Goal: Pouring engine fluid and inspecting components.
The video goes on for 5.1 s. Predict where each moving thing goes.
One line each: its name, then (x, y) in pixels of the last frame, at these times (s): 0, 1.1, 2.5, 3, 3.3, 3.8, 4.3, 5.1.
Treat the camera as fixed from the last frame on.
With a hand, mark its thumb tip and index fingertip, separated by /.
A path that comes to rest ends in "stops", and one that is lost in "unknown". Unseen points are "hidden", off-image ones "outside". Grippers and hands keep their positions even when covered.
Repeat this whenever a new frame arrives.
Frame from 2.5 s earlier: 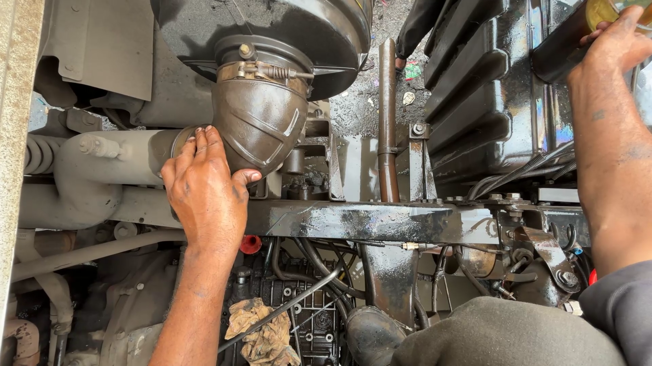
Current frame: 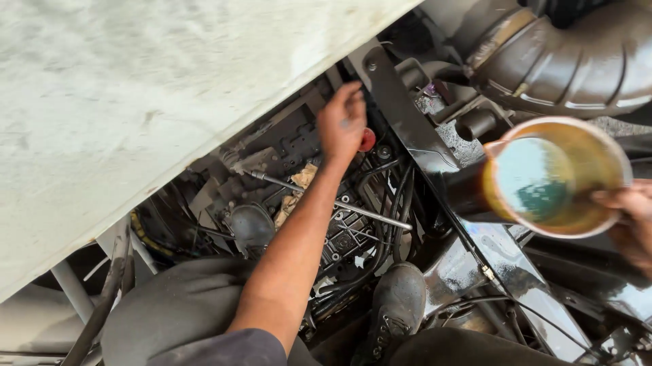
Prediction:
amber plastic pouring jug: (540, 173) (449, 134) (451, 128) (450, 127) (449, 125) (450, 120) stops
left hand: (361, 97)/(359, 84) (347, 145)/(347, 141) (367, 146)/(363, 131) stops
right hand: (591, 197)/(580, 211) (492, 143)/(484, 152) (494, 124)/(491, 138) (491, 118)/(486, 134) (488, 115)/(487, 132) (489, 108)/(487, 125) (487, 105)/(487, 122) (490, 102)/(489, 121)

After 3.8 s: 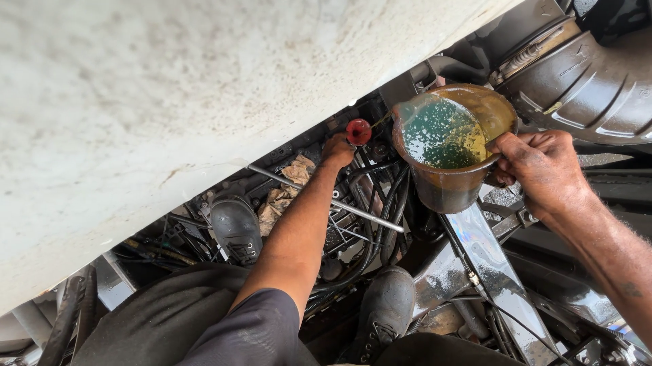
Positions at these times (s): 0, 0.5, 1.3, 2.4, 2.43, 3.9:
amber plastic pouring jug: (454, 146) (453, 145) (454, 143) (454, 142) (453, 138) (445, 134)

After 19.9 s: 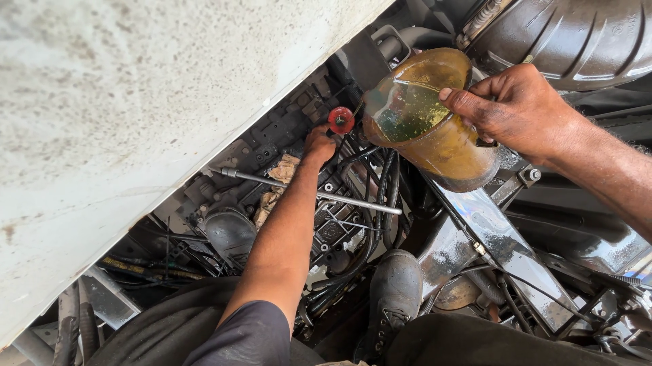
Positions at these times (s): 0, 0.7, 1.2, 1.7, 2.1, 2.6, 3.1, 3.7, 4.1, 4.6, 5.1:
right hand: (443, 99)/(467, 133) (442, 99)/(460, 129) (443, 99)/(464, 131) (442, 99)/(457, 127) (441, 97)/(454, 125) (440, 97)/(453, 126) (443, 99)/(461, 127) (442, 97)/(457, 124) (442, 96)/(455, 122) (442, 96)/(462, 125) (445, 95)/(470, 130)

